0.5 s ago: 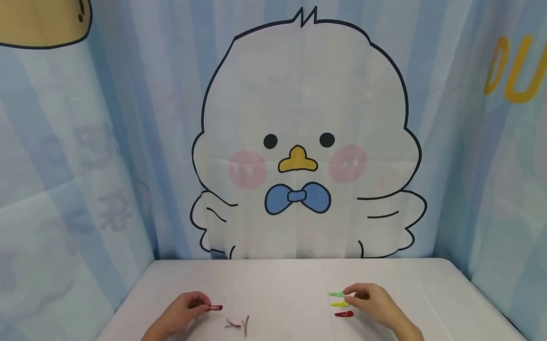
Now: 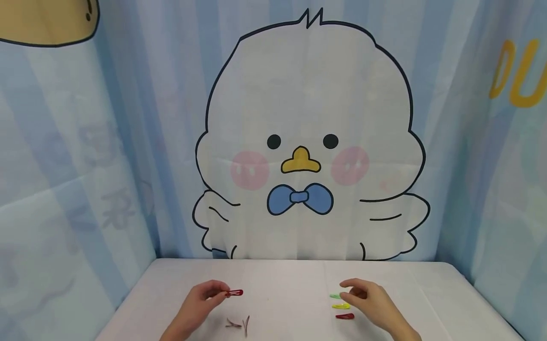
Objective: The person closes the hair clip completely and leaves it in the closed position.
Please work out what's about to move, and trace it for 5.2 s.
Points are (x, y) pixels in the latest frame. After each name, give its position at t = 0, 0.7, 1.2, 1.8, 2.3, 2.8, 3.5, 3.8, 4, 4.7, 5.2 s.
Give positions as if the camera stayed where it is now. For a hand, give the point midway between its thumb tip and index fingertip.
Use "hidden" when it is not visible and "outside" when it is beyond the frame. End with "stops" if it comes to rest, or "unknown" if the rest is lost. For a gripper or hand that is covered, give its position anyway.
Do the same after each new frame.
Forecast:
red snap hair clip: (234, 293) (261, 296) (276, 301) (289, 302) (294, 305) (295, 307) (296, 308) (295, 308) (296, 309) (297, 304) (311, 296)
left hand: (230, 290) (257, 291) (270, 295) (283, 296) (288, 300) (290, 303) (291, 305) (288, 304) (289, 303) (282, 299) (259, 292)
right hand: (341, 289) (329, 289) (320, 291) (305, 295) (300, 301) (300, 302) (301, 305) (297, 307) (297, 308) (301, 302) (314, 296)

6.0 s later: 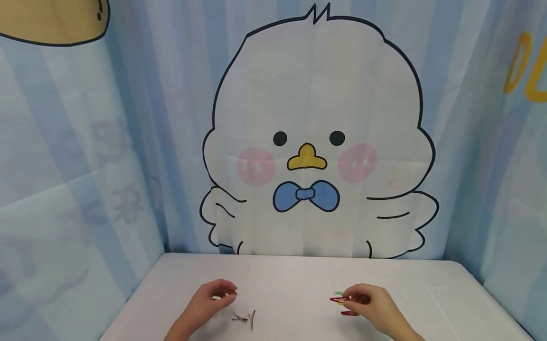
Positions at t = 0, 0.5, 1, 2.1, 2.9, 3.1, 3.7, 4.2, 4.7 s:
red snap hair clip: (340, 299) (352, 309) (354, 321) (361, 324) stops
red snap hair clip: (240, 318) (240, 318) (240, 318) (241, 317) (249, 302) (255, 299) (270, 302) (284, 301) (298, 308)
left hand: (238, 291) (236, 299) (236, 305) (237, 313) (244, 300) (249, 297) (264, 298) (278, 297) (290, 302)
right hand: (343, 299) (355, 307) (355, 317) (357, 307) (356, 296) (353, 295) (335, 293) (321, 292) (308, 299)

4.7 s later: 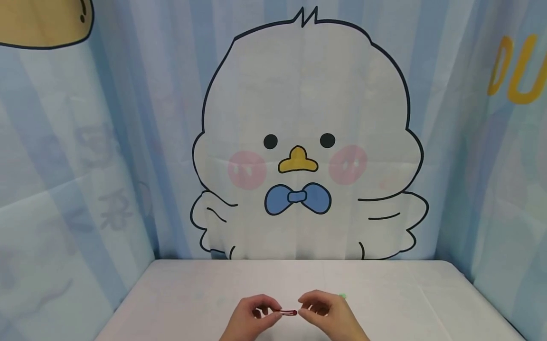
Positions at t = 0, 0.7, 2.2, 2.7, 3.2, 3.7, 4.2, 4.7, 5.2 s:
red snap hair clip: (288, 313) (290, 315) (291, 311) (294, 311) (301, 303) (312, 299) (326, 301) (338, 308) (347, 321)
left hand: (282, 306) (286, 310) (287, 307) (287, 305) (265, 294) (250, 295) (244, 296) (243, 303) (245, 305)
right hand: (300, 303) (296, 311) (295, 308) (296, 310) (305, 303) (316, 298) (329, 301) (341, 309) (349, 319)

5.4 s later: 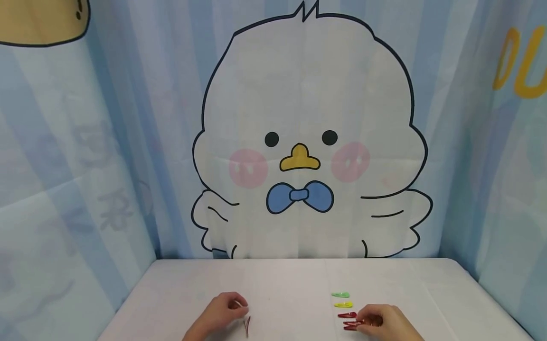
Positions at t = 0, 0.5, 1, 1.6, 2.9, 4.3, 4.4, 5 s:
red snap hair clip: (353, 323) (354, 335) stops
red snap hair clip: (247, 327) (247, 327) (247, 327) (247, 326) (254, 312) (284, 305) (285, 305) (293, 315)
left hand: (249, 305) (251, 308) (252, 312) (250, 312) (249, 308) (278, 300) (278, 300) (288, 308)
right hand: (354, 320) (357, 329) (355, 333) (354, 331) (355, 325) (317, 300) (313, 300) (299, 311)

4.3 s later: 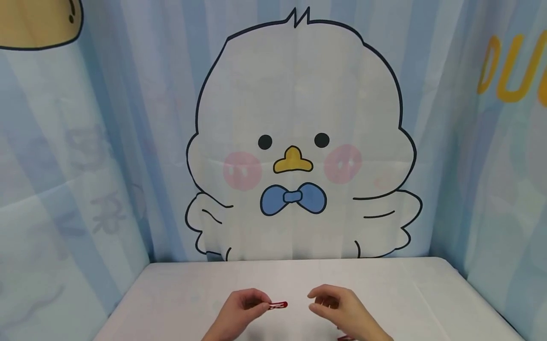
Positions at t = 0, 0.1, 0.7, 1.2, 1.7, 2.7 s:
red snap hair clip: (278, 305) (279, 305) (287, 315) (287, 312) (288, 313) (295, 310)
left hand: (272, 301) (272, 300) (282, 309) (284, 306) (286, 309) (283, 304)
right hand: (310, 300) (306, 300) (292, 311) (292, 308) (293, 310) (297, 309)

